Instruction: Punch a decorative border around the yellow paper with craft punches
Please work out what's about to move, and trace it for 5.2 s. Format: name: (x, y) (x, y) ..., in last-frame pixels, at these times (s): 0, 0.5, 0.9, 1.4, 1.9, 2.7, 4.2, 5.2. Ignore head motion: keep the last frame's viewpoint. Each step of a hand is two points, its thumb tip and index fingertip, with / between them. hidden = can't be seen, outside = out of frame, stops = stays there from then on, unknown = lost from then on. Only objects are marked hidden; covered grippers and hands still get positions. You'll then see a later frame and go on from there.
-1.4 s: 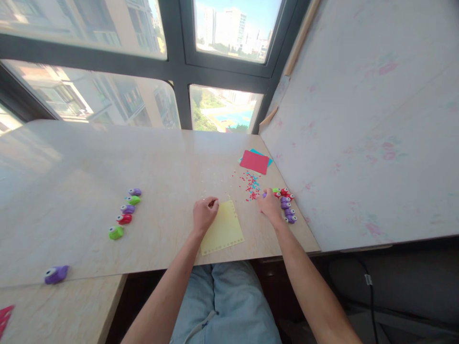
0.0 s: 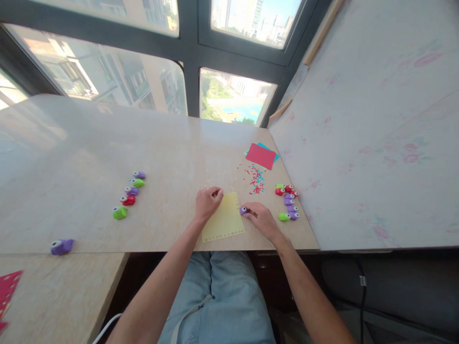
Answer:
small purple craft punch: (245, 210) (241, 207) (239, 209) (237, 206) (234, 198) stops

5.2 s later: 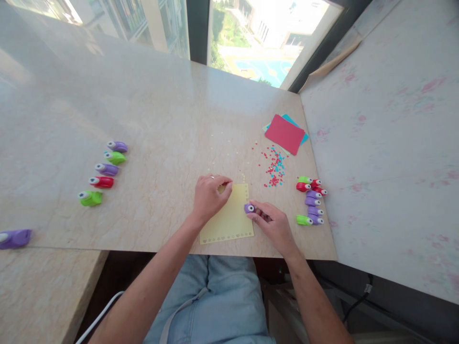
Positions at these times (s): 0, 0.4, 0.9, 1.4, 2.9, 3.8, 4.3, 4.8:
small purple craft punch: (250, 208) (249, 208) (248, 208) (248, 207) (262, 200) (245, 188) (207, 166) (268, 155)
yellow paper sheet: (227, 214) (227, 214) (227, 214) (227, 214) (227, 214) (224, 222) stops
left hand: (230, 184)/(232, 185) (230, 184)/(232, 185) (230, 184)/(232, 185) (230, 184)/(232, 185) (230, 184)/(232, 185) (216, 184)/(225, 182) (205, 188)/(215, 185) (210, 184)/(218, 181)
right hand: (250, 214)/(248, 203) (257, 203)/(258, 209) (251, 205)/(258, 215) (250, 205)/(259, 218) (260, 204)/(262, 199) (250, 182)/(242, 184) (210, 159)/(206, 163) (275, 154)/(270, 154)

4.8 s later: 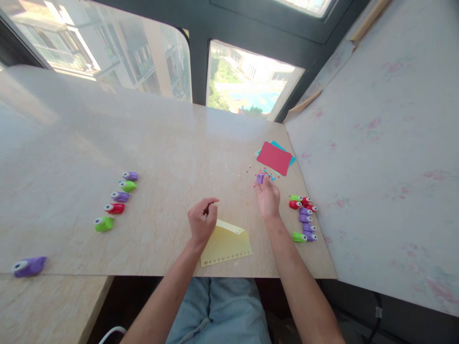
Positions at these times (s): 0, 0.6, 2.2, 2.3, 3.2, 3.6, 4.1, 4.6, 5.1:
small purple craft punch: (260, 179) (270, 191) (152, 180) (151, 179) (146, 170) stops
small green craft punch: (299, 237) (299, 237) (299, 237) (299, 237) (299, 237) (299, 237) (299, 237) (278, 236) (258, 225)
yellow paper sheet: (225, 243) (226, 242) (224, 242) (224, 242) (224, 242) (224, 242) (224, 242) (227, 235) (228, 234)
right hand: (265, 177)/(262, 177) (274, 193)/(270, 194) (150, 184)/(154, 184) (150, 184)/(153, 181) (180, 194)/(177, 190) (292, 229)/(290, 222) (293, 242)/(299, 229) (276, 235)/(274, 227) (261, 230)/(256, 220)

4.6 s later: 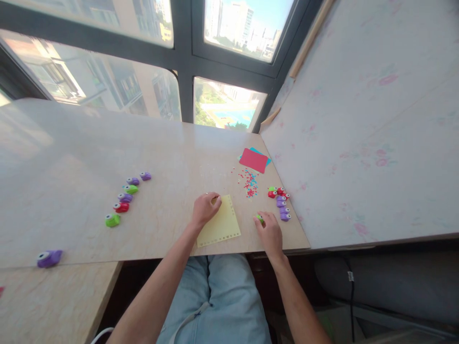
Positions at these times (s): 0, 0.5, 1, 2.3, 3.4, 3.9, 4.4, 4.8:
small green craft punch: (260, 219) (243, 211) (238, 210) (234, 215) stops
right hand: (257, 217)/(256, 213) (246, 215)/(240, 208) (241, 213)/(238, 207) (238, 218)/(234, 211) stops

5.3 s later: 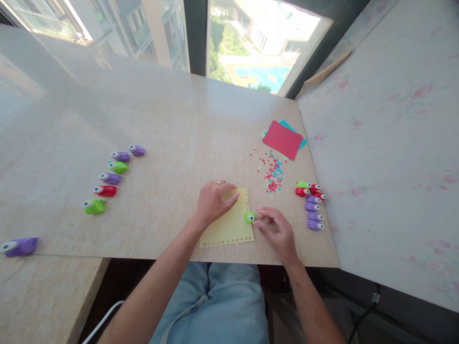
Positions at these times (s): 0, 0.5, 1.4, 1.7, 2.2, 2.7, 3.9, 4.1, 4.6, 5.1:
small green craft punch: (250, 217) (248, 219) (247, 222) (248, 220) (249, 221) (249, 221) (246, 223) (246, 224) (247, 227) (260, 233)
right hand: (257, 222)/(258, 214) (255, 216)/(257, 224) (255, 212)/(258, 223) (254, 213)/(255, 212) (254, 214)/(255, 214) (254, 214)/(255, 214) (255, 214)/(256, 215) (257, 211)/(256, 214) (253, 223)/(253, 210) (261, 227)/(264, 217)

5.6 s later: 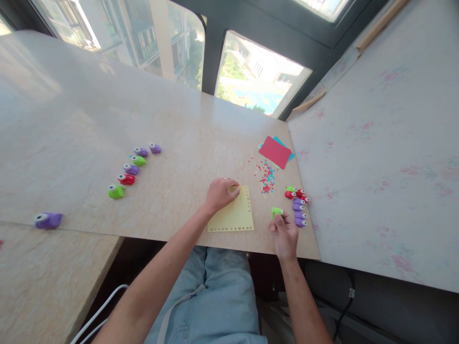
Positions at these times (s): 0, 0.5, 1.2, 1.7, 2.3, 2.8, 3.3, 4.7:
small green craft punch: (277, 212) (288, 193) (241, 177) (173, 170) (168, 175) (153, 161) stops
right hand: (276, 215)/(276, 215) (289, 198)/(287, 203) (244, 178)/(244, 181) (173, 173)/(179, 172) (173, 180)/(172, 178) (172, 180)/(172, 184) (164, 176)/(164, 168) (281, 200)/(293, 192)

